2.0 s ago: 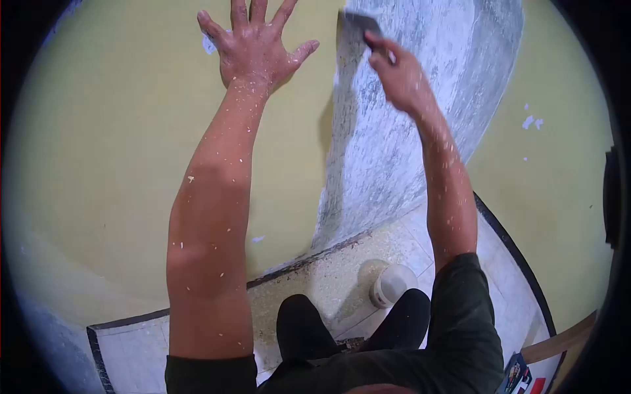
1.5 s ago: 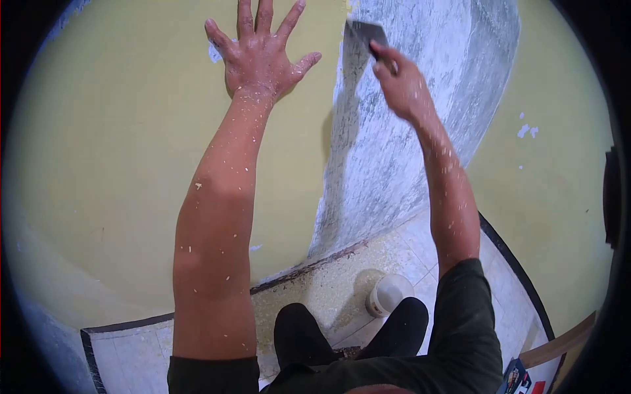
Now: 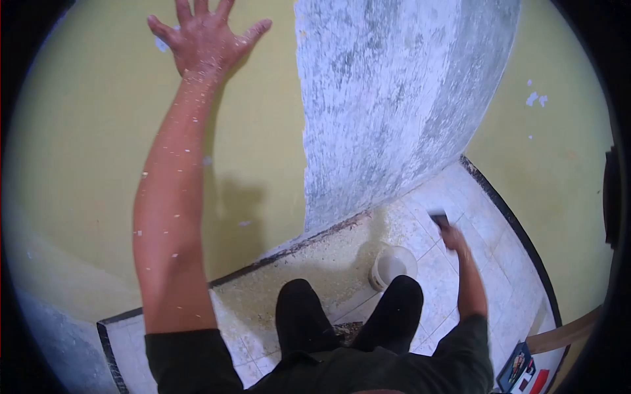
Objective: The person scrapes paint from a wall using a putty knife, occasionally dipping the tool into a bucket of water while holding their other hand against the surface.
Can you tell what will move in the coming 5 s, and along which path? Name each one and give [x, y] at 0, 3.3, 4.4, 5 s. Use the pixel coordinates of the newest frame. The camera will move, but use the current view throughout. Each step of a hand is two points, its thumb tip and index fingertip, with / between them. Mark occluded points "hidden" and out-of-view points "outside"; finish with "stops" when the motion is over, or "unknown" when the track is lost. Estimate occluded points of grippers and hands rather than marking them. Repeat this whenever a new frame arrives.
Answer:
metal putty knife with dark handle: [441, 222] [489, 387] [509, 305] [341, 3]
left hand: [268, 23]/outside outside unknown
right hand: [438, 231]/[437, 221] outside [505, 317]/[502, 325] [348, 9]/[355, 32]

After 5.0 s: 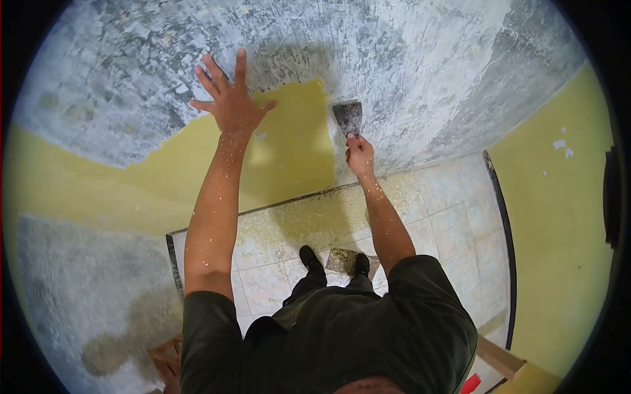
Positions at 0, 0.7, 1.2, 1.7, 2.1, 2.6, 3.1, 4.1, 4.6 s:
metal putty knife with dark handle: [350, 124] [342, 113] [343, 121] [344, 116] [343, 110] [344, 120] [345, 119] stops
right hand: [350, 137]/[350, 150] [339, 121]/[339, 136] [342, 126]/[343, 142] [342, 122]/[341, 139] [341, 122]/[341, 138] [341, 126]/[341, 142] [343, 129]/[343, 144] [343, 122]/[343, 139] [342, 122]/[344, 138]

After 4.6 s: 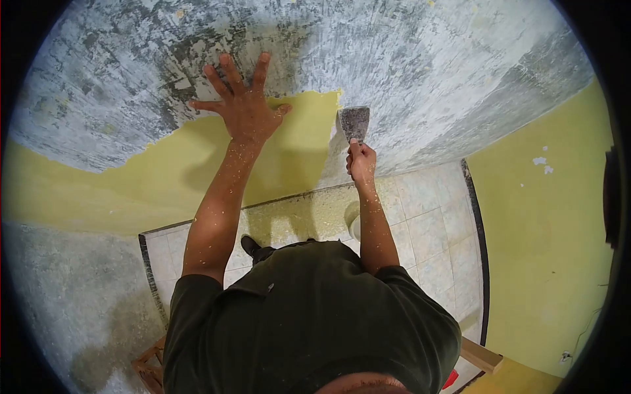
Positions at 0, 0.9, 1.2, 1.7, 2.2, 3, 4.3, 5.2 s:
metal putty knife with dark handle: [355, 129] [357, 115] [356, 108] [358, 117] [357, 123] [357, 106] [345, 125] [348, 132]
right hand: [352, 136]/[351, 153] [353, 126]/[351, 144] [352, 123]/[350, 142] [353, 128]/[351, 146] [351, 131]/[349, 149] [353, 123]/[351, 141] [342, 138]/[341, 153] [342, 138]/[340, 154]

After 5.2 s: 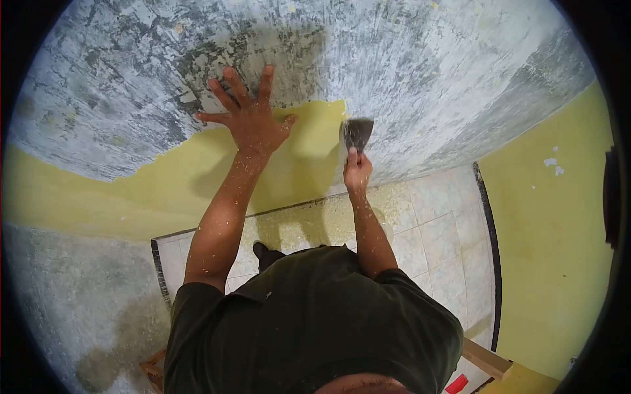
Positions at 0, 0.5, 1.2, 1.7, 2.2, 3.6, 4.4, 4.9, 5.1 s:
metal putty knife with dark handle: [357, 140] [359, 135] [363, 123] [358, 124] [360, 134] [359, 126] [357, 135] [357, 109] [372, 179]
right hand: [351, 146]/[349, 162] [354, 146]/[351, 163] [356, 137]/[354, 156] [353, 137]/[352, 157] [354, 140]/[353, 158] [354, 138]/[352, 156] [352, 140]/[350, 159] [355, 126]/[353, 143] [370, 199]/[372, 199]

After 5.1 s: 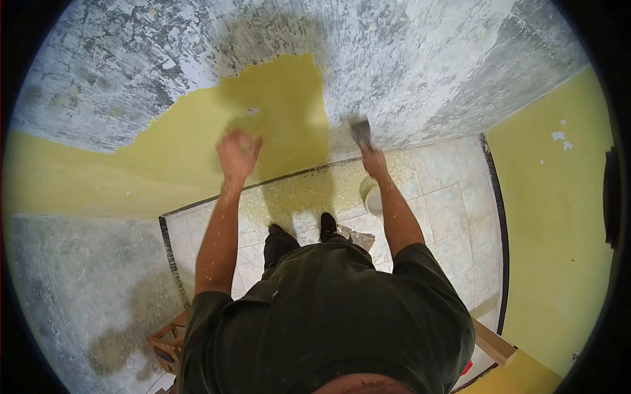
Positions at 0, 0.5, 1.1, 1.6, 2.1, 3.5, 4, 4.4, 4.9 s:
metal putty knife with dark handle: [362, 136] [397, 212] [423, 291] hidden hidden [384, 217] [375, 202] [376, 209] [382, 215]
left hand: [260, 145]/[244, 146] [257, 289]/[263, 290] outside outside outside [318, 68]/[325, 21] [310, 60]/[333, 36] [237, 20]/outside [309, 48]/[304, 25]
right hand: [360, 156]/[363, 157] [377, 308]/[377, 308] [417, 300]/[418, 305] [416, 329]/[416, 332] [432, 313]/[432, 316] [387, 223]/[390, 225] [375, 206]/[376, 208] [374, 212]/[376, 208] [386, 222]/[385, 212]

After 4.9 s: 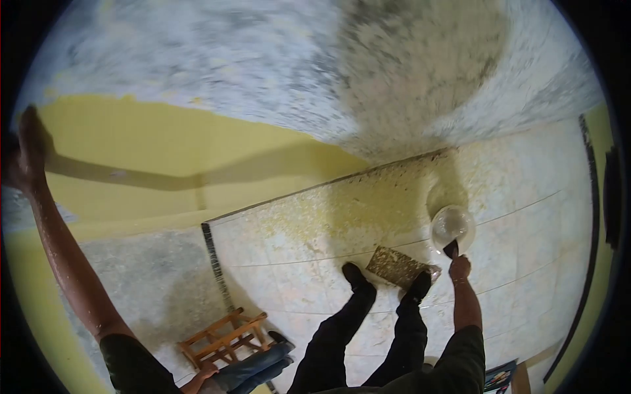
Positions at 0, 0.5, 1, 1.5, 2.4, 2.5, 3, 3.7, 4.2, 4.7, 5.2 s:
metal putty knife with dark handle: [452, 250] [396, 172] [365, 164] [351, 159] [358, 163] [358, 163] [340, 170] [317, 163] [348, 169] [330, 158] [343, 169]
right hand: [455, 262]/[457, 246] [390, 196]/[400, 177] [366, 179]/[365, 167] [360, 180]/[356, 167] [365, 181]/[362, 168] [366, 182]/[362, 169] [348, 184]/[344, 171] [329, 179]/[328, 164] [354, 183]/[353, 168] [344, 181]/[344, 166] [350, 183]/[349, 169]

